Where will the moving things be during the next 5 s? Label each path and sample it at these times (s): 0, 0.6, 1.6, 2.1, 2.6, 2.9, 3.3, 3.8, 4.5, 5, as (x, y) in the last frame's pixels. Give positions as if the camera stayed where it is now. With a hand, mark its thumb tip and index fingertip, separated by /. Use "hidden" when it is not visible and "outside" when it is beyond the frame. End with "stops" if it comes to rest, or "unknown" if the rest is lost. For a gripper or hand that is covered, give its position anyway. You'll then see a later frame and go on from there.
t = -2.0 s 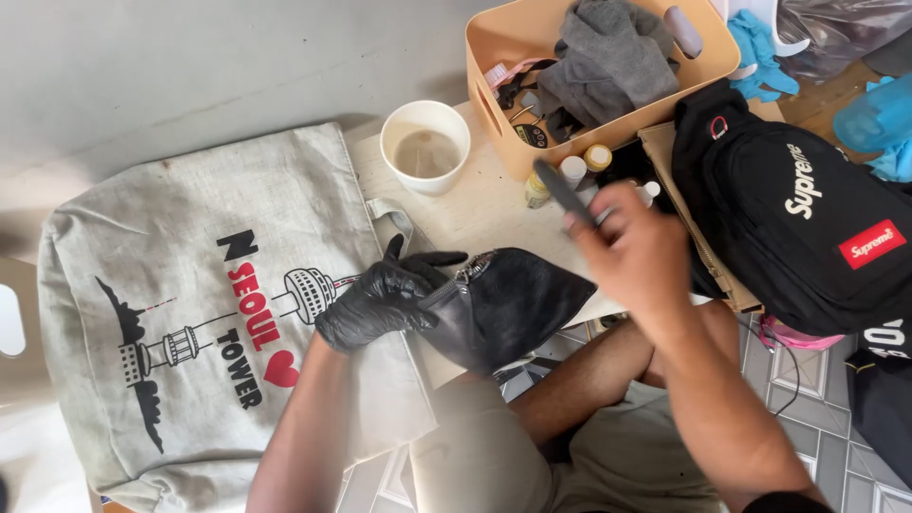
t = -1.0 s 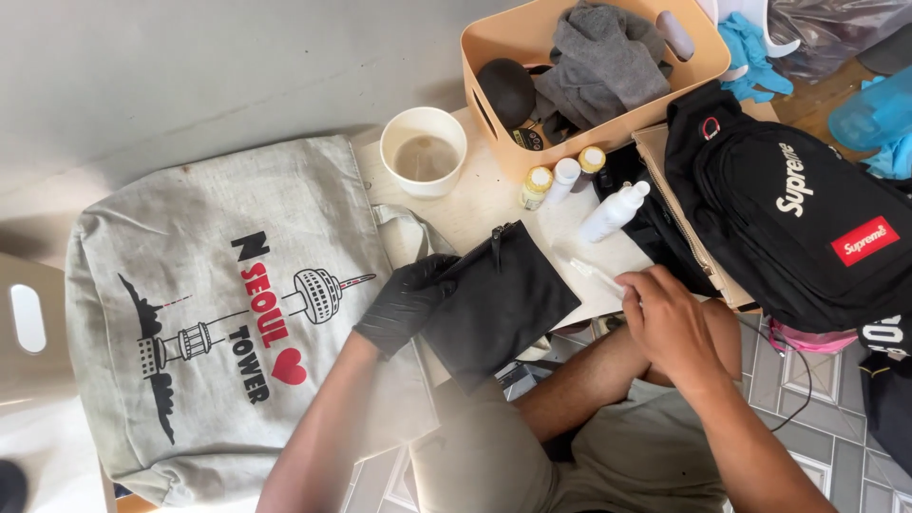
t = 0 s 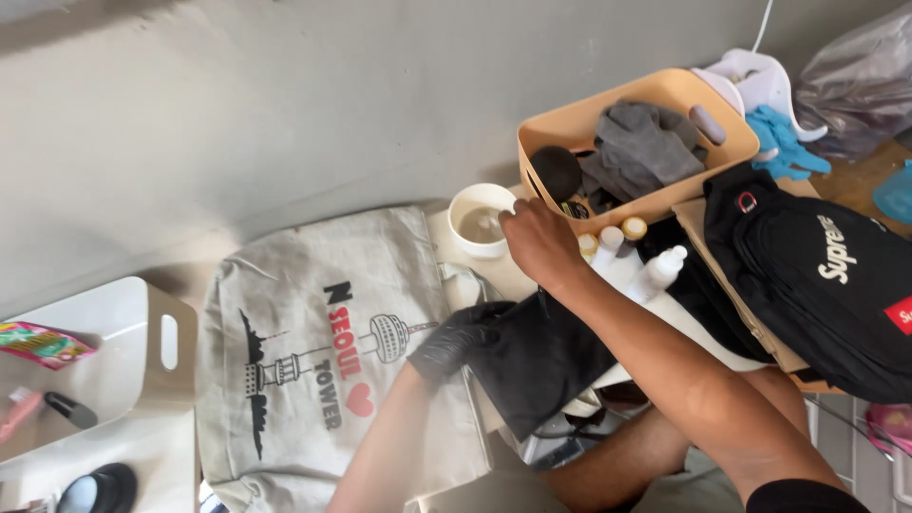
black zippered pouch: (539, 359) (543, 356) (541, 337) stops
clear toothbrush: (497, 219) (510, 233) (560, 395) (565, 414) (577, 404) (617, 361) (578, 411) (568, 418) (567, 412) (580, 389)
right hand: (514, 225)/(514, 231) (535, 237)/(529, 241) (590, 417)/(576, 401) (595, 428)/(592, 421) (604, 423)/(599, 418) (631, 399)/(624, 391) (606, 429)/(596, 421) (599, 437)/(589, 429) (592, 428)/(587, 423) (605, 415)/(596, 404)

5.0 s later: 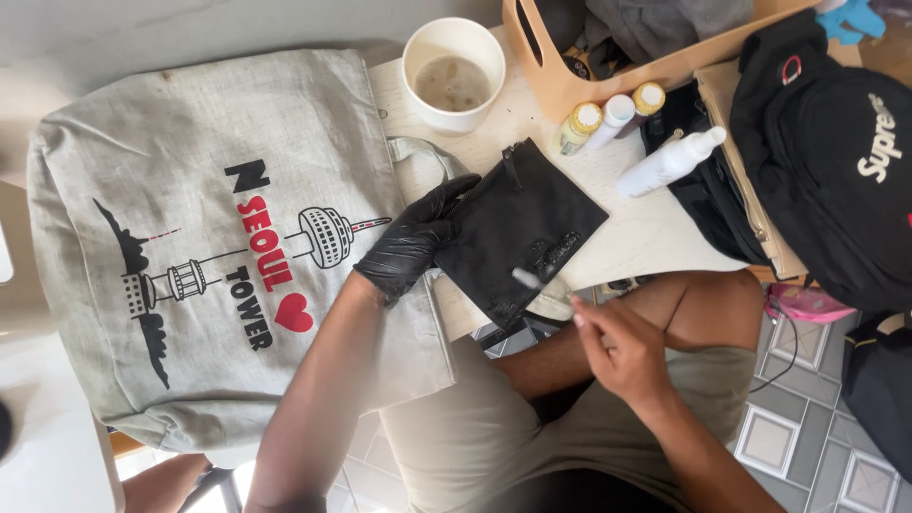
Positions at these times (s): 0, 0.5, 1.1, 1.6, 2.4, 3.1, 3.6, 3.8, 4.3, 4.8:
clear toothbrush: (553, 294) (534, 319) (584, 277) (550, 289) (521, 300) (535, 277) (530, 271) (529, 267) (502, 286) (498, 289)
right hand: (578, 321)/(570, 310) (563, 336)/(554, 328) (605, 304)/(598, 293) (571, 322)/(562, 311) (541, 327)/(533, 318) (562, 310)/(552, 298) (555, 307)/(545, 293) (553, 299)/(544, 289) (530, 320)/(518, 309) (528, 315)/(518, 303)

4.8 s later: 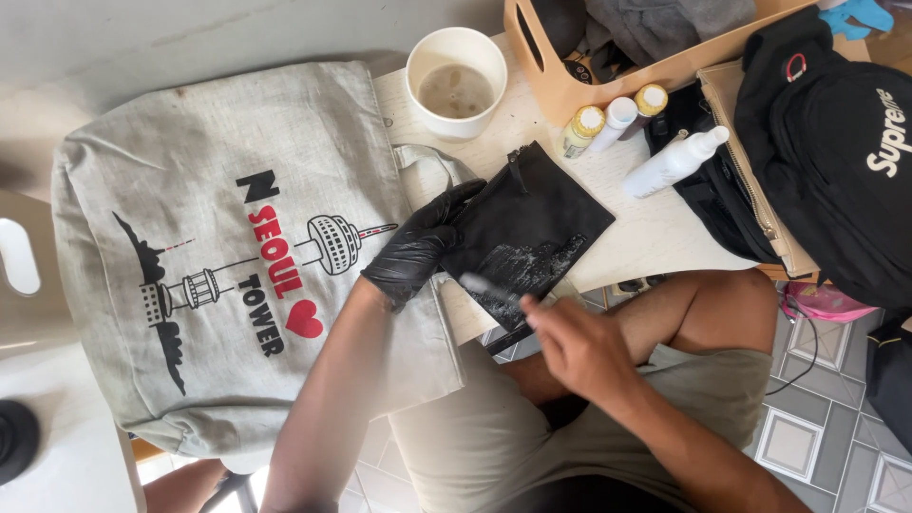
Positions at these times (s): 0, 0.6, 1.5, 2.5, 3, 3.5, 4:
clear toothbrush: (504, 295) (503, 278) (482, 285) (656, 229) (660, 218) stops
white spray bottle: (673, 162) (673, 162) (673, 162) (673, 162) (673, 162) (600, 292) (652, 256)
left hand: (466, 237)/(481, 181) (467, 238)/(482, 181) (472, 197)/(478, 181) (453, 180)/(483, 184) (463, 207)/(478, 179) (452, 176)/(485, 184) (448, 174)/(484, 184)
right hand: (535, 321)/(524, 309) (535, 310)/(515, 297) (513, 314)/(498, 301) (665, 254)/(669, 236) (641, 182)/(765, 126) (592, 304)/(576, 263) (635, 262)/(643, 211)

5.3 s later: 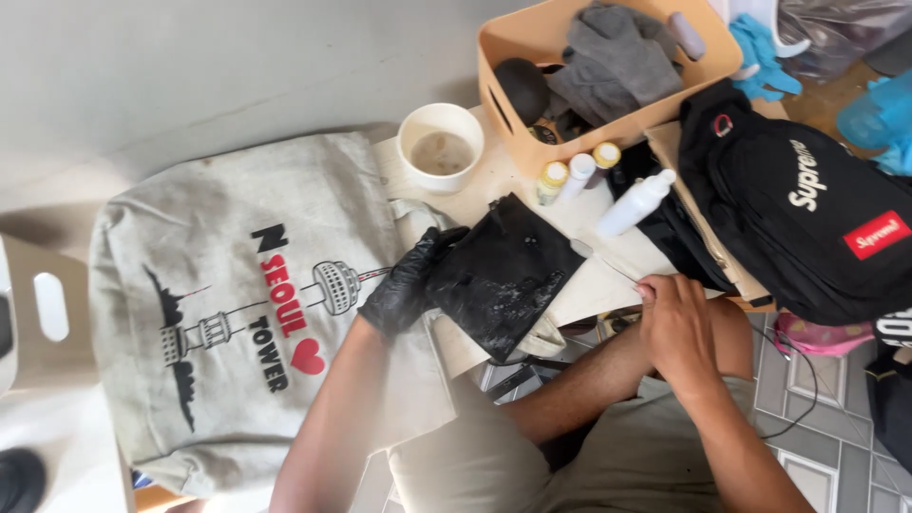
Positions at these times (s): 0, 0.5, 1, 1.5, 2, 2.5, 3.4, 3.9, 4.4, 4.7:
clear toothbrush: (616, 268) (480, 153) (454, 147) (485, 165) (555, 303) (544, 299) (517, 297) (481, 314) (472, 299) (485, 274)
left hand: (438, 223)/(464, 230) (439, 220)/(469, 231) (437, 220)/(470, 235) (436, 220)/(466, 232) (437, 224)/(466, 228) (456, 255)/(461, 236) (456, 276)/(466, 234) (457, 266)/(462, 234) (429, 226)/(464, 235) (417, 221)/(466, 236)
right hand: (639, 292)/(644, 284) (516, 160)/(511, 150) (483, 143)/(487, 148) (514, 165)/(511, 164) (593, 321)/(587, 311) (563, 327)/(561, 325) (542, 329)/(540, 322) (508, 344)/(503, 335) (504, 328)/(500, 324) (509, 301)/(507, 292)

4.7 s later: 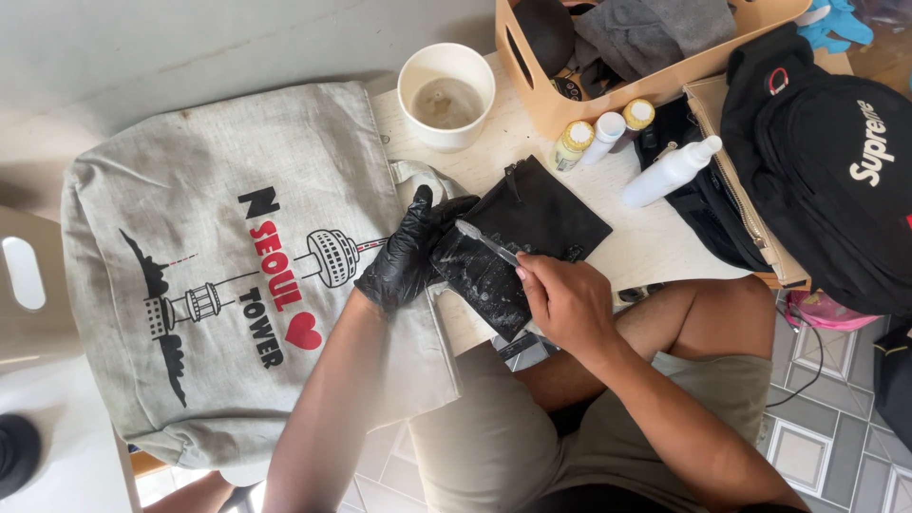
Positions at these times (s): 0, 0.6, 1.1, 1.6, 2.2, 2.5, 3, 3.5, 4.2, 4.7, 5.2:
clear toothbrush: (497, 248) (490, 271) (517, 262) (510, 294) (518, 318) (531, 334) (554, 325) (546, 337) (548, 312) (557, 275) (526, 265)
left hand: (421, 183)/(476, 200) (412, 184)/(470, 199) (420, 182)/(473, 200) (424, 183)/(477, 199) (467, 238)/(474, 201) (463, 242)/(475, 199) (462, 248)/(477, 202) (459, 246)/(472, 201) (460, 246)/(472, 200) (460, 245)/(476, 198) (461, 238)/(476, 200)
right hand: (521, 274)/(519, 263) (523, 296)/(518, 292) (543, 292)/(540, 277) (539, 322)/(530, 315) (557, 333)/(549, 324) (559, 350)/(550, 343) (583, 351)/(579, 339) (570, 356)/(566, 343) (575, 336)/(571, 328) (582, 303)/(578, 293) (548, 294)/(546, 292)

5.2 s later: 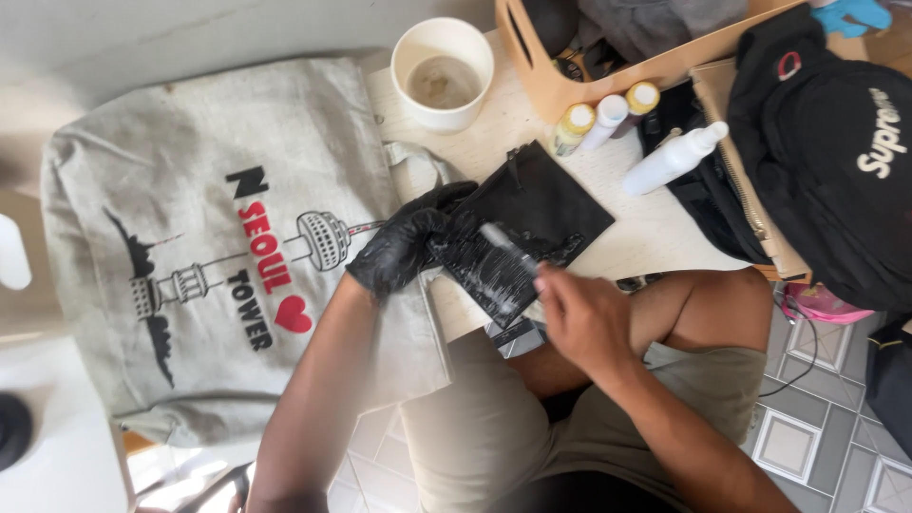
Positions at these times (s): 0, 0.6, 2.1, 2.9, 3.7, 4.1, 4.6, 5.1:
clear toothbrush: (520, 255) (512, 229) (476, 269) (503, 239) (504, 260) (484, 274) (480, 265) (505, 259)
left hand: (454, 227)/(470, 187) (463, 213)/(481, 184) (420, 166)/(477, 180) stops
right hand: (542, 284)/(541, 282) (535, 248)/(538, 240) (509, 288)/(502, 276) (527, 267)/(526, 255) (533, 286)/(530, 274) (512, 295)/(510, 282) (513, 286)/(508, 280) (534, 282)/(530, 272)

